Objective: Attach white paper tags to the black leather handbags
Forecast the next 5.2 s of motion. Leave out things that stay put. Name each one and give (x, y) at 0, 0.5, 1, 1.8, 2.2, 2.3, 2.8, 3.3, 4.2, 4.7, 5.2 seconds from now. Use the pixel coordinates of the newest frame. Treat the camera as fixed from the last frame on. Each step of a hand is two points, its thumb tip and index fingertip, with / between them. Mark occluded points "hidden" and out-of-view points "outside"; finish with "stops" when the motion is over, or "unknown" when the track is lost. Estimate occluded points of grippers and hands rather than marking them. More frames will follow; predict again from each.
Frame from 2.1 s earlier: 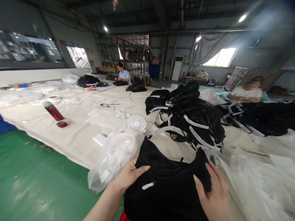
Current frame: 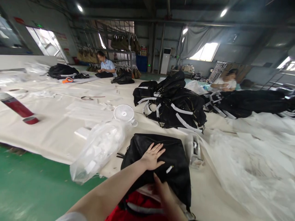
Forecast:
black leather handbag: (157, 166) (156, 163) (153, 156) (150, 155) (152, 154) (151, 153) (151, 152) (151, 152) (153, 155) stops
left hand: (165, 163)/(166, 149) (148, 155)/(149, 144) (130, 165)/(129, 159) (164, 153)/(165, 155) (167, 160)/(164, 155) (167, 159)/(165, 155) (165, 155)/(165, 156) (165, 157)/(165, 156) (159, 169)/(159, 148) unknown
right hand: (154, 177)/(153, 182) (169, 172)/(168, 172) (169, 151)/(167, 152) (167, 162)/(164, 163) (167, 164)/(164, 162) (167, 162)/(165, 161) (168, 157)/(167, 158) (169, 159)/(166, 158) (169, 162)/(167, 160) (166, 162)/(164, 160) (164, 161)/(163, 161)

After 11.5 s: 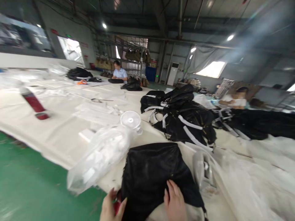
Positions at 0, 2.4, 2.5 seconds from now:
black leather handbag: (156, 175) (161, 156) (160, 159)
left hand: (123, 200)/(115, 191) (141, 145)/(139, 139) (150, 156)/(147, 144)
right hand: (166, 191)/(166, 182) (171, 178)/(171, 172) (172, 183)/(172, 177)

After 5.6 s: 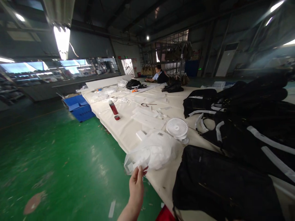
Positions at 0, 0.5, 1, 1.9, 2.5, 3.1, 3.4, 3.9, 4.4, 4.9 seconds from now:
white paper strip: (142, 166) (230, 215) (217, 216) (198, 217) (202, 220) (204, 212) (204, 211) outside (207, 218) (213, 220)
left hand: (143, 167)/(147, 168) outside unknown

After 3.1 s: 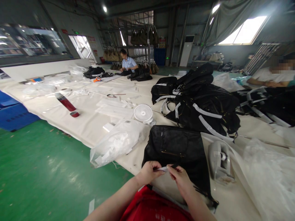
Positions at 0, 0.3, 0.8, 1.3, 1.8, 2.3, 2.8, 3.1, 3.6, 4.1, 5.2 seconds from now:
white paper strip: (161, 170) (162, 170) (155, 181) (166, 173) (169, 173) (177, 160) (179, 159) (180, 160) (177, 162) (177, 159) (178, 159)
left hand: (163, 173)/(161, 173) (163, 169)/(162, 172) (167, 166)/(165, 171) (175, 160)/(174, 164) (179, 158)/(177, 162) (177, 156)/(177, 160) (177, 160)/(179, 160) (179, 163)/(180, 158) (178, 158)/(178, 165) (181, 157)/(177, 164) (180, 159)/(177, 165)
right hand: (168, 167)/(168, 167) (177, 161)/(174, 163) (176, 160)/(177, 163) (181, 161)/(182, 159) (181, 160)/(181, 160) (180, 157)/(179, 162) (180, 159)/(180, 161) (181, 156)/(180, 159) (179, 155)/(181, 162) (219, 162)/(218, 161) (219, 182)/(219, 189)

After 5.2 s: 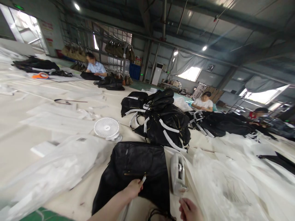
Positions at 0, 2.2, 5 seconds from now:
white paper strip: (142, 181) (143, 192) (129, 208)
right hand: (177, 198)/(178, 206) (143, 191)/(145, 196) (139, 184)/(138, 192)

